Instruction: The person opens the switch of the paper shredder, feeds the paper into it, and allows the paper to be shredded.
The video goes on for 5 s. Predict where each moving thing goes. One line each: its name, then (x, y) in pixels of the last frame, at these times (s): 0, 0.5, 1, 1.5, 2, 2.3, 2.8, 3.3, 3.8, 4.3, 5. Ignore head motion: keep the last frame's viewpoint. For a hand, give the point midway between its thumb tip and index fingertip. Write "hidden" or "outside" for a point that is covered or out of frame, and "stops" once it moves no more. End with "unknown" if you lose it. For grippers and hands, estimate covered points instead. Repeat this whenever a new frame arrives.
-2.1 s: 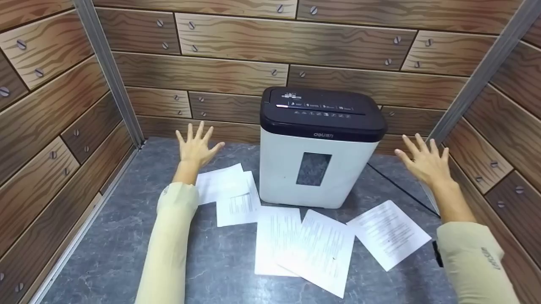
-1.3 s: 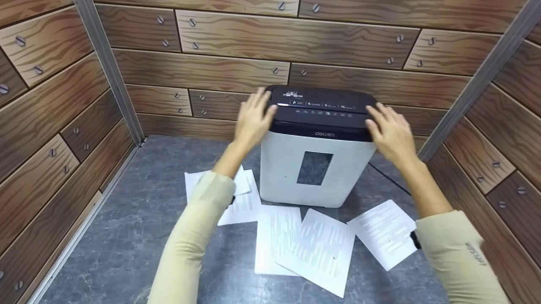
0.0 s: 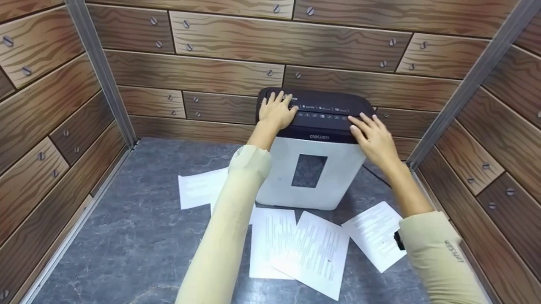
left hand: (301, 107) (303, 105) (303, 106) (303, 107) (303, 107) (303, 107) (305, 120) (301, 130) (301, 160) (312, 236) (307, 238)

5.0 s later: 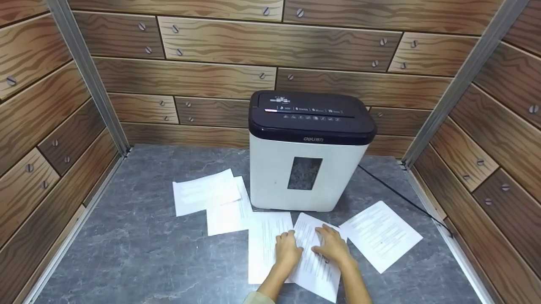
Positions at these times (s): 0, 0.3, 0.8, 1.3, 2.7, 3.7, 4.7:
printed white paper sheet: (314, 257) (313, 254) (311, 238) (311, 234) (304, 221) (299, 217) (305, 208)
left hand: (305, 241) (298, 236) (295, 229) (290, 228) (281, 209) (280, 210) (284, 199)
right hand: (321, 240) (319, 237) (347, 225) (346, 228) (342, 211) (336, 215) (347, 204)

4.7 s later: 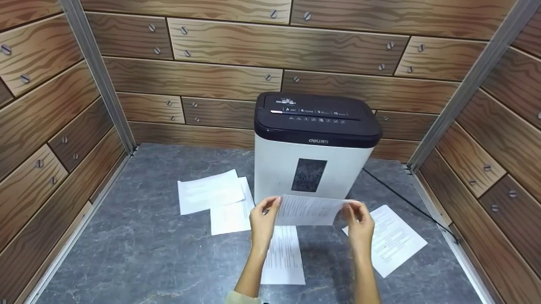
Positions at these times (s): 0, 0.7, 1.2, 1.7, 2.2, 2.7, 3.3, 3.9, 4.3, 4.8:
printed white paper sheet: (309, 209) (316, 194) (324, 181) (336, 157) (343, 122) (334, 126) (334, 118) (336, 113) (335, 116) (333, 121)
left hand: (287, 201) (289, 182) (292, 171) (297, 148) (301, 113) (296, 118) (297, 115) (298, 111) (300, 113) (299, 117)
right hand: (351, 207) (362, 189) (369, 179) (382, 156) (391, 123) (378, 131) (373, 122) (374, 115) (370, 118) (367, 125)

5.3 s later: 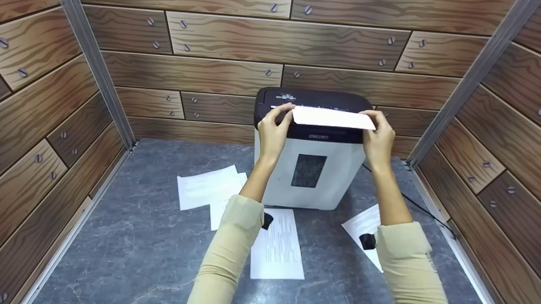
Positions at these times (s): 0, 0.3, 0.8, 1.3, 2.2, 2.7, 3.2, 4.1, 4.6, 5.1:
printed white paper sheet: (332, 117) (330, 117) (326, 115) (320, 106) (320, 106) hidden hidden hidden hidden hidden
left hand: (300, 114) (299, 116) (295, 125) (292, 134) stops
right hand: (366, 122) (364, 122) (367, 128) (360, 140) (360, 143) (358, 143) (357, 143) (360, 143) stops

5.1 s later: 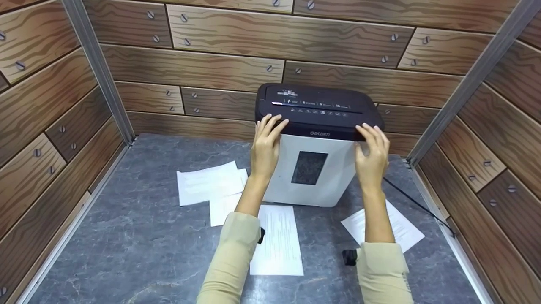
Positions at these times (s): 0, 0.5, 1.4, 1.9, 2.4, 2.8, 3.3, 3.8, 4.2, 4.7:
printed white paper sheet: (276, 240) (276, 240) (276, 240) (276, 240) (276, 240) (280, 242) (282, 240) (285, 237) (289, 229) (297, 218)
right hand: (363, 140) (362, 141) (295, 225) (294, 233) (294, 233) (297, 235) (297, 234) (304, 222) (315, 212) (322, 203)

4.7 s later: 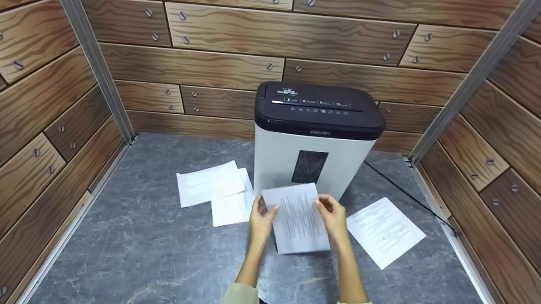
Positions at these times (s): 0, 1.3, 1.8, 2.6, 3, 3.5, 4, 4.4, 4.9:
printed white paper sheet: (297, 218) (301, 203) (304, 197) (323, 162) (338, 140) (341, 118) (334, 116) (330, 114) (326, 117)
left hand: (278, 203) (282, 194) (283, 188) (298, 155) (303, 135) (302, 113) (301, 114) stops
right hand: (322, 202) (335, 202) (340, 197) (365, 163) (377, 141) (378, 121) (370, 121) (365, 119) (360, 122)

